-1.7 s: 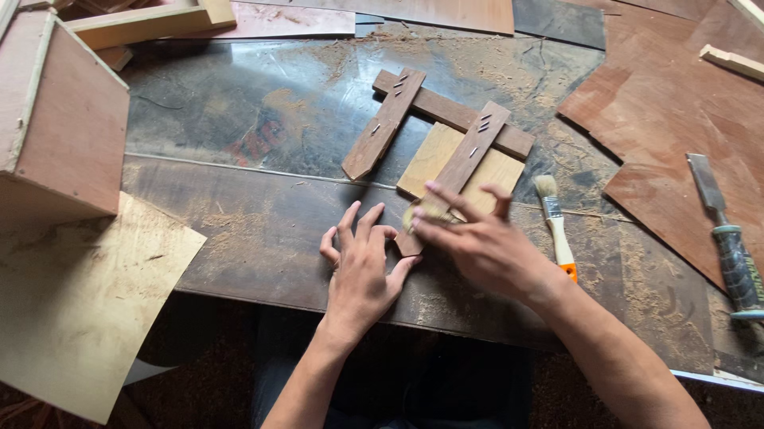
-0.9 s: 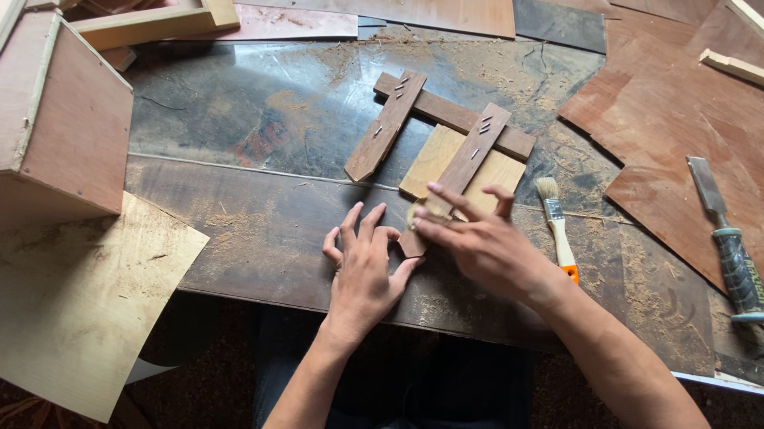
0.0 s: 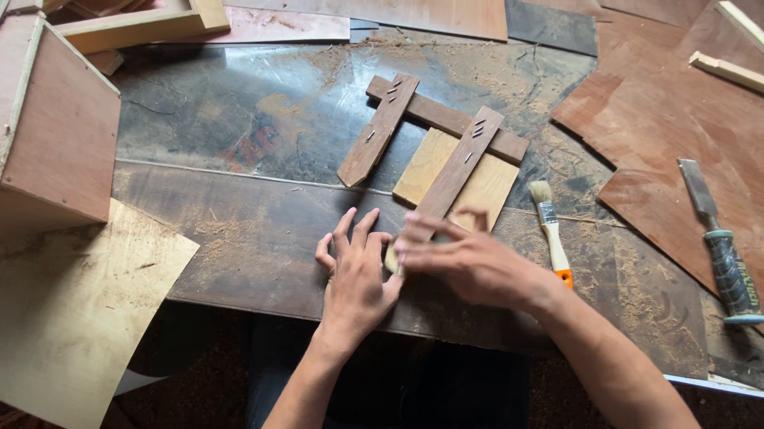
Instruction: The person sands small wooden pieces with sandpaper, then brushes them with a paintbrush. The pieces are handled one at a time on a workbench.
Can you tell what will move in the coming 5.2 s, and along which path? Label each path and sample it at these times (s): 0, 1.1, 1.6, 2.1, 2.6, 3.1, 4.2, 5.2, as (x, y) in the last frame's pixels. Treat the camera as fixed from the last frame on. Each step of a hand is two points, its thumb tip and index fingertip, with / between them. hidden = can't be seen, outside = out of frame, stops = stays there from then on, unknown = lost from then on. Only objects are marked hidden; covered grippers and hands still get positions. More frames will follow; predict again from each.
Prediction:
folded piece of sandpaper: (395, 255) (454, 194) (477, 196) (431, 238) (424, 248) (434, 228) (445, 210) (422, 233)
right hand: (453, 261)/(405, 262) (472, 210)/(468, 203) (472, 205)/(461, 188) (426, 262)/(411, 243) (426, 270)/(405, 259) (421, 244)/(409, 234) (422, 233)/(419, 220) (413, 254)/(408, 250)

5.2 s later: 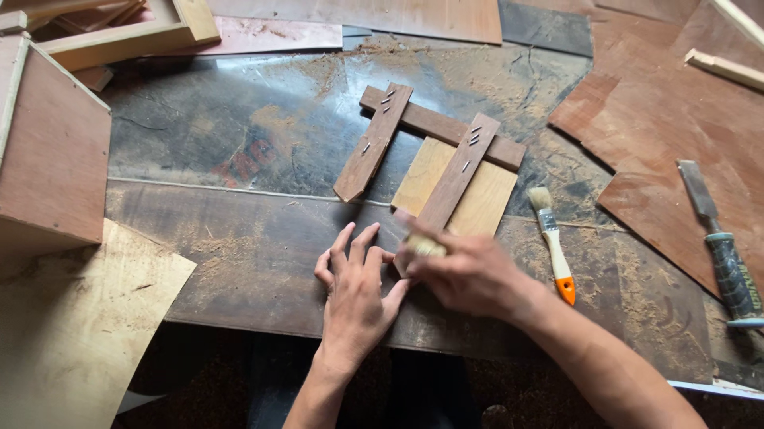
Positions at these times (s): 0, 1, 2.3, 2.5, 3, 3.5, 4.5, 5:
folded piece of sandpaper: (421, 248) (421, 252) (437, 234) (414, 250) (413, 265) (420, 258) (446, 223) (420, 258)
right hand: (412, 270)/(407, 265) (415, 274)/(394, 268) (423, 258)/(416, 241) (418, 265)/(410, 257) (416, 281)/(405, 274) (419, 275)/(417, 274) (426, 242)/(423, 238) (423, 279)/(406, 271)

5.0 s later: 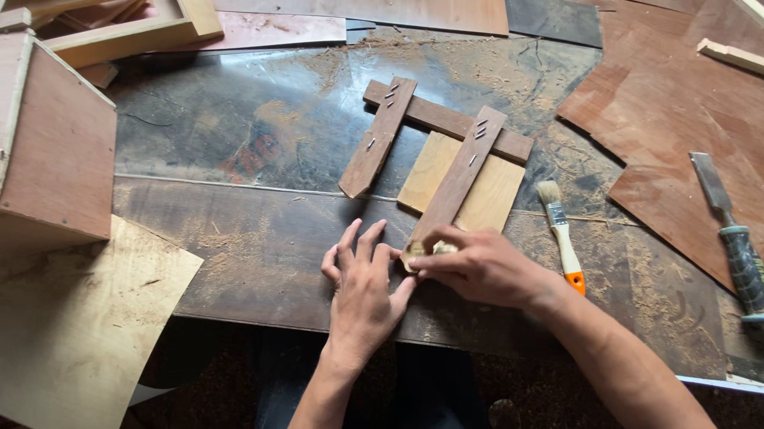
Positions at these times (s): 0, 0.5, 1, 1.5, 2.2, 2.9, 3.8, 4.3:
folded piece of sandpaper: (424, 251) (441, 236) (459, 202) (432, 243) (455, 211) (419, 255) (432, 250) (434, 252)
left hand: (414, 280)/(396, 256) (419, 281)/(397, 257) (420, 279)/(397, 255) (419, 279)/(396, 256) (421, 281)/(397, 259) (425, 290)/(400, 254) (424, 287)/(406, 244) (428, 285)/(409, 246)
right hand: (428, 273)/(410, 265) (431, 260)/(417, 248) (447, 224)/(444, 218) (431, 260)/(421, 254) (447, 230)/(438, 223) (433, 268)/(419, 256) (437, 270)/(423, 263) (439, 269)/(424, 266)

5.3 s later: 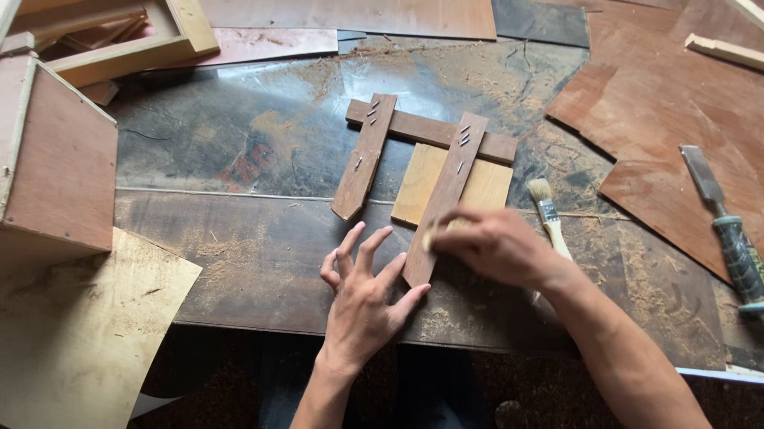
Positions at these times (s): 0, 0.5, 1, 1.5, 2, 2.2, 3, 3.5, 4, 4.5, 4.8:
dark wooden slat frame with nails: (431, 149) (425, 158) (419, 180) (422, 180) (381, 201) (374, 203) (395, 228) (413, 245) (425, 264) stops
folded piece of sandpaper: (439, 235) (432, 245) (440, 238) (444, 235) (462, 231) (466, 200) (470, 200) hidden hidden hidden hidden
light square wooden block: (451, 191) (450, 198) (456, 212) (456, 213) (424, 201) (411, 194) (413, 196) (408, 211) (397, 219) stops
left hand: (426, 294)/(403, 260) (432, 312)/(410, 278) (455, 348)/(430, 304) (394, 170)/(390, 143) (329, 206)/(312, 172) (329, 231)/(306, 158) (396, 279)/(347, 205) (455, 344)/(446, 298) (392, 282)/(368, 246) (389, 278)/(368, 245) (388, 277)/(368, 245)
right hand: (436, 246)/(426, 249) (443, 257)/(429, 249) (450, 249)/(438, 248) (450, 248)/(442, 246) (469, 247)/(458, 243) (470, 211)/(465, 203) (471, 206)/(465, 202) (469, 190)/(468, 196) (436, 229)/(433, 224) (448, 232)/(427, 240) (439, 225)/(422, 229)

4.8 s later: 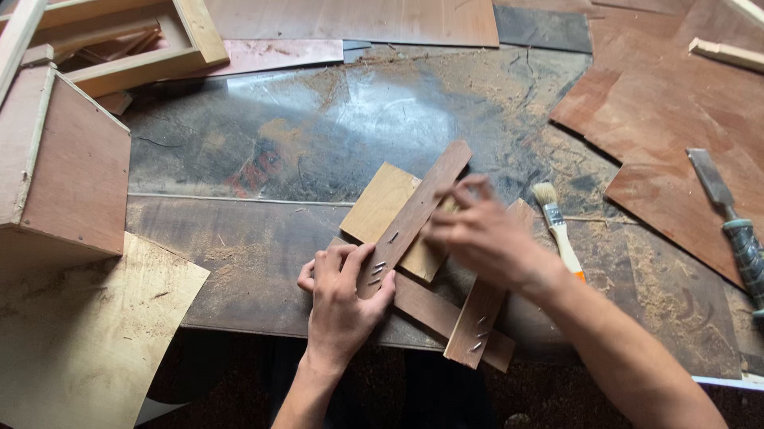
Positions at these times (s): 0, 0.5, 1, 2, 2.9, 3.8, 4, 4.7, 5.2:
right hand: (444, 228)/(427, 231) (446, 230)/(431, 228) (429, 265)/(411, 261) (433, 251)/(423, 261) (445, 267)/(423, 272) (441, 222)/(438, 236) (456, 211)/(463, 230) (446, 220)/(419, 221) (432, 234)/(420, 239)

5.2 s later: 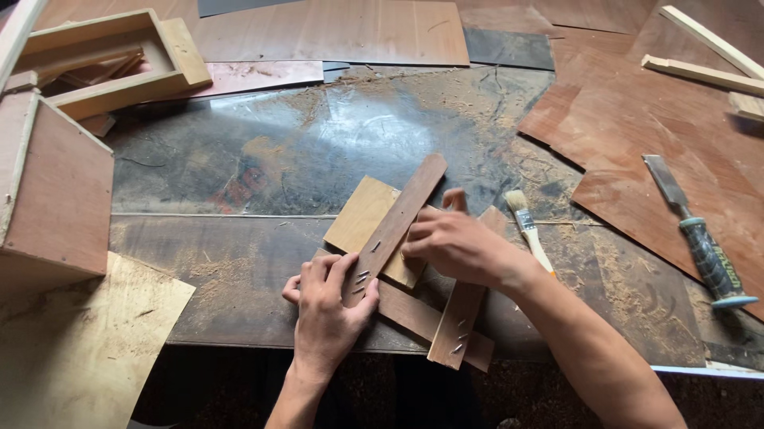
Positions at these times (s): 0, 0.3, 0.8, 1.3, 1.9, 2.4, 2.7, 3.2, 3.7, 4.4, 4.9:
right hand: (416, 242)/(404, 248) (422, 240)/(408, 254) (426, 227)/(420, 235) (423, 266)/(406, 265) (427, 238)/(409, 255) (439, 241)/(419, 235) (430, 238)/(413, 233) (436, 231)/(414, 232) (448, 232)/(423, 255) (447, 222)/(449, 239) (442, 240)/(418, 266)

